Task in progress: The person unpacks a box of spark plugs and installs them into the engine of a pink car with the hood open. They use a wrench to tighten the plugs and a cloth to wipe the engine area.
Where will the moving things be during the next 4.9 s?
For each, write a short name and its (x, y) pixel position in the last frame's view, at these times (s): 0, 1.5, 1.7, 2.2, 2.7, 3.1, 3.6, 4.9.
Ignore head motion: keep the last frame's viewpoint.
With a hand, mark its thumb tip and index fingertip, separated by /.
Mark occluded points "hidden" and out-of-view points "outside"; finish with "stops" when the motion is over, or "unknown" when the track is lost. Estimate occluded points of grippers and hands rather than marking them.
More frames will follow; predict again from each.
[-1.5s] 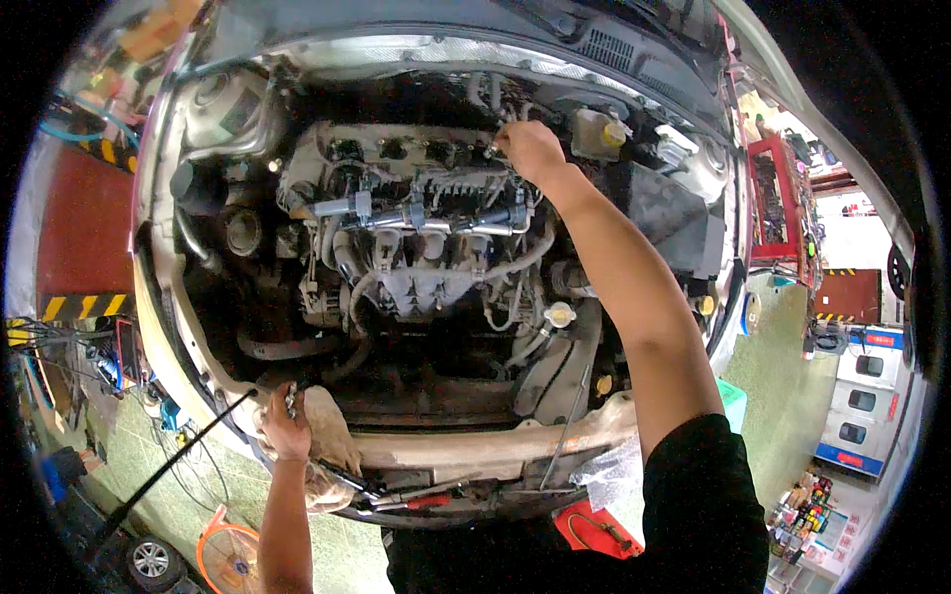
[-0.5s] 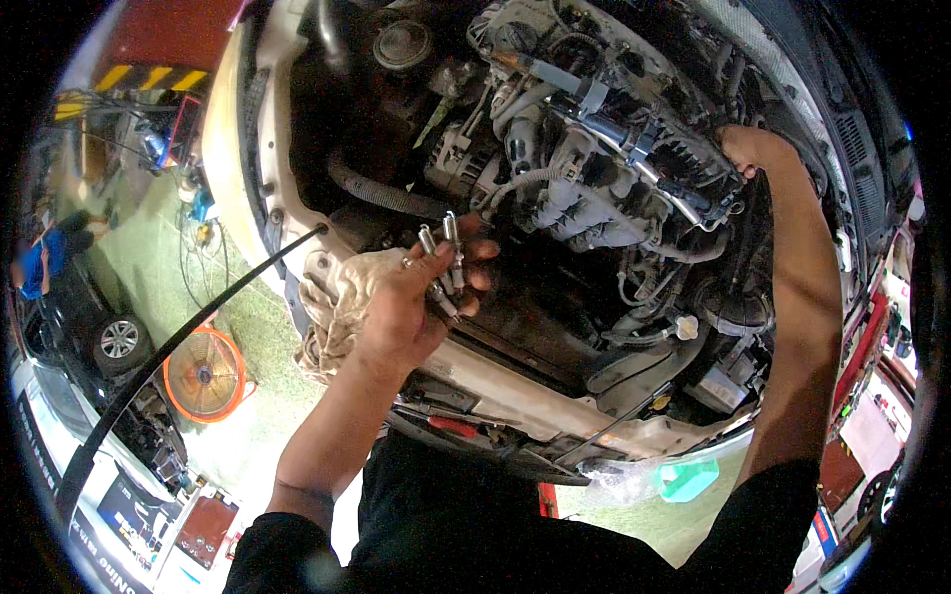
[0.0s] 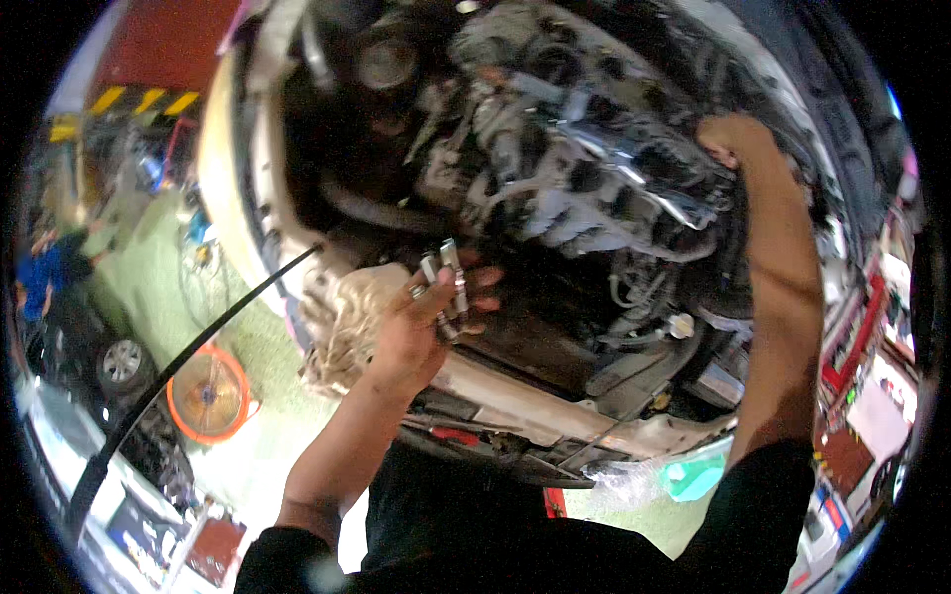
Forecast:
bunch of spark plugs: (444, 284) (357, 269) (360, 276) (364, 268) (366, 266) (358, 278) (436, 258) (604, 106)
single spark plug: hidden (677, 97) (665, 98) (660, 98) (656, 99) (653, 99) (648, 97) hidden
left hand: (445, 271)/(467, 257) (361, 247)/(373, 245) (361, 253)/(375, 251) (379, 249)/(395, 246) (370, 256)/(383, 251) (360, 253)/(375, 250) (448, 246)/(453, 241) (595, 112)/(593, 94)
right hand: (712, 136)/(714, 148) (683, 95)/(686, 92) (670, 100)/(676, 96) (683, 116)/(682, 105) (666, 117)/(664, 110) (653, 101)/(678, 113) (645, 98)/(667, 97) (808, 279)/(818, 294)

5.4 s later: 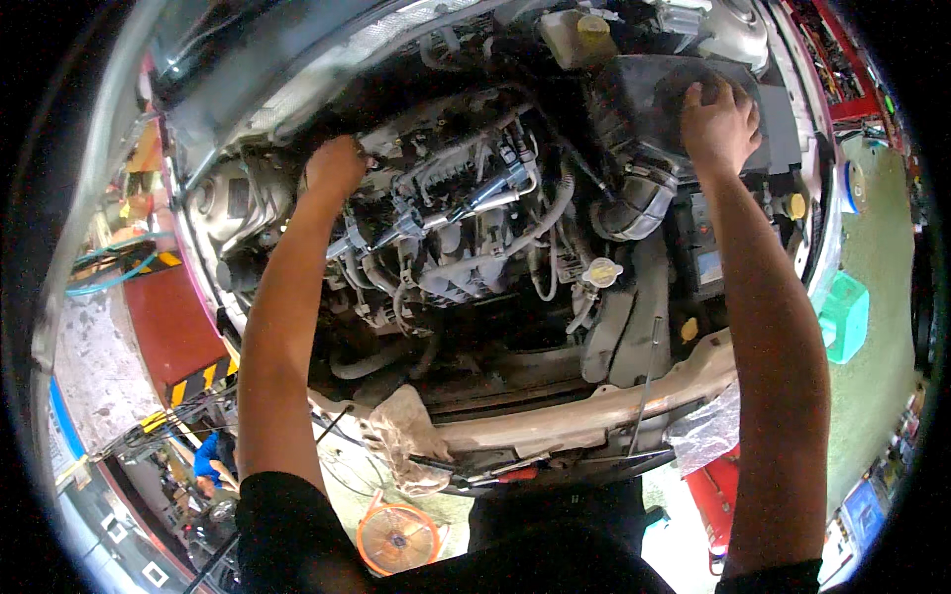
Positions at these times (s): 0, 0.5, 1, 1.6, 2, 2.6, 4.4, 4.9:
left hand: (369, 160)/(354, 153) (383, 159)/(375, 154) (363, 179)/(357, 179) (304, 181)/(312, 177) (321, 184)/(328, 177) (338, 166)/(335, 160) (327, 209)/(324, 197) (397, 438)/(397, 428)

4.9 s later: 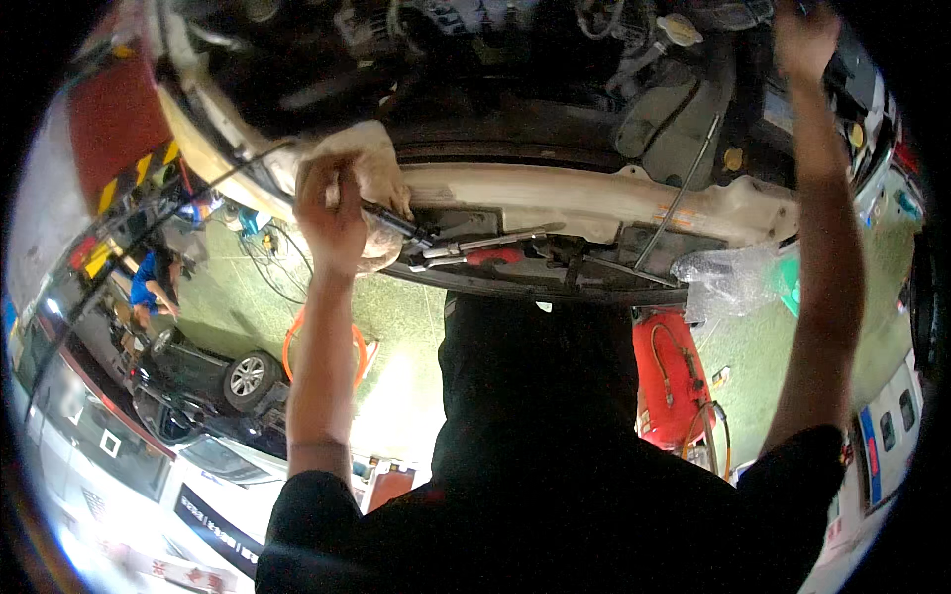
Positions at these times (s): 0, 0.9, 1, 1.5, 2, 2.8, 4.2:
long chrome socket extension: (483, 244) (472, 235) (479, 234) hidden hidden outside outside
left hand: (351, 164)/(355, 149) (324, 140)/(297, 148) (325, 140)/(298, 146) (330, 142)/(301, 149) (330, 151)/(303, 154) (331, 147)/(301, 148) (334, 146)/(305, 146)
right hand: (744, 13)/outside (528, 231)/(525, 210) (538, 224)/(536, 204) unknown

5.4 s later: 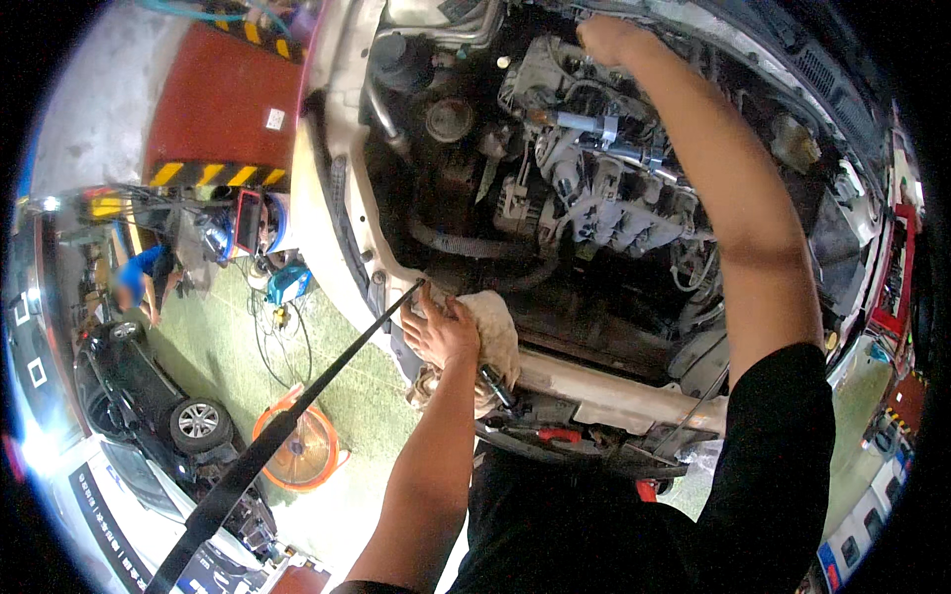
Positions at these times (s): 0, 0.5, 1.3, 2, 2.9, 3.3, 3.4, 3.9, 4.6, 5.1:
right hand: (576, 35)/(587, 37) (556, 44)/(582, 47) (587, 52)/(599, 57) (575, 47)/(594, 53) (576, 47)/(592, 50) (590, 51)/(599, 52) (574, 52)/(582, 51) (572, 47)/(599, 60) (587, 55)/(595, 56) (586, 55)/(595, 61)

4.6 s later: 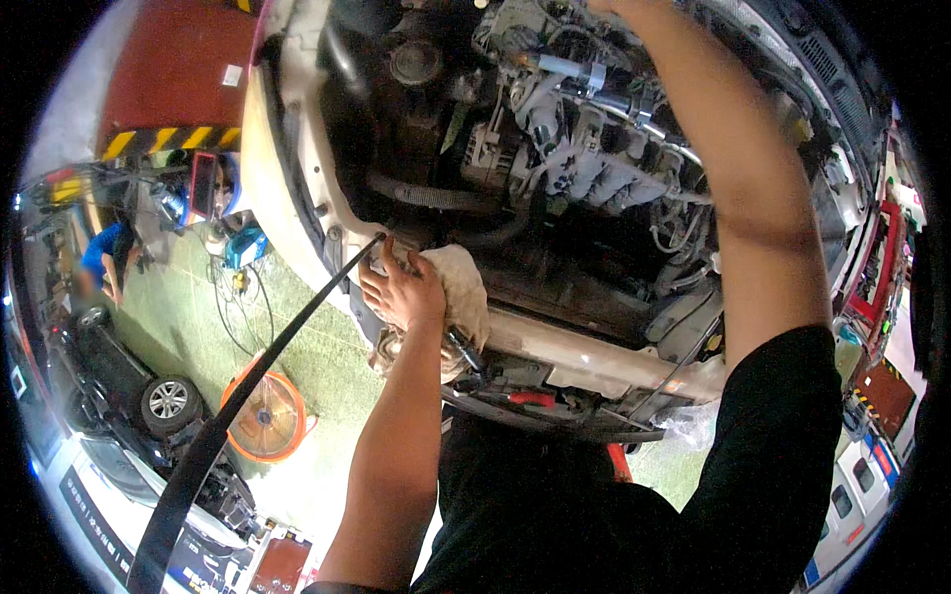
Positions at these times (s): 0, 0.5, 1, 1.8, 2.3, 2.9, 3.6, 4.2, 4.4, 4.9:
right hand: (588, 3)/(595, 5) (586, 2)/(595, 10) outside/(598, 11) outside (558, 4)/(574, 15) (579, 9)/(591, 13) (585, 4)/(596, 18) outside/(593, 8) outside outside

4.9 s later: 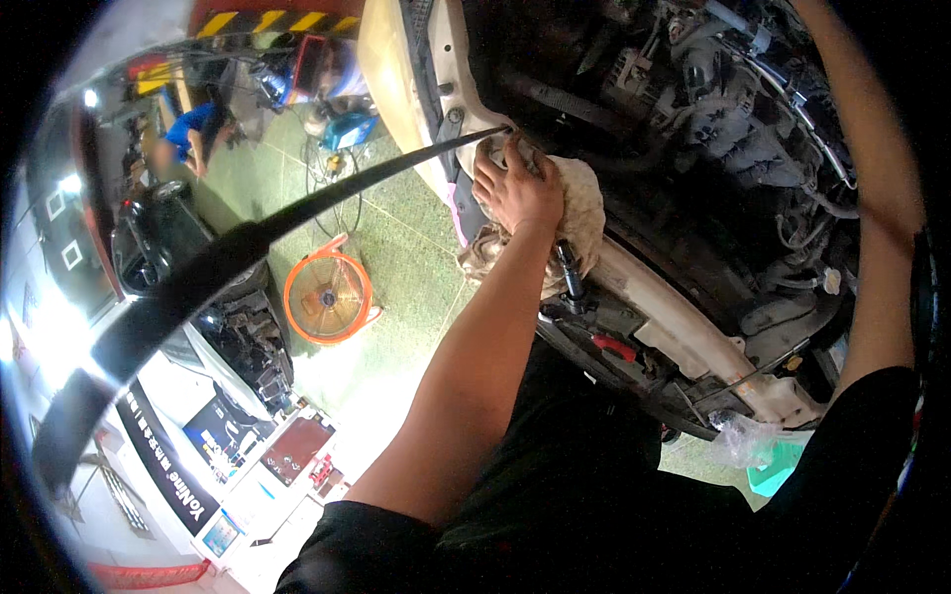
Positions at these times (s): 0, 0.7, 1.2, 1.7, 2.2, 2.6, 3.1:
left hand: (539, 160)/(512, 136) (532, 161)/(504, 139) (530, 161)/(506, 139) (528, 161)/(505, 140) (520, 158)/(492, 140) (515, 160)/(493, 142) (631, 114)/(597, 66)

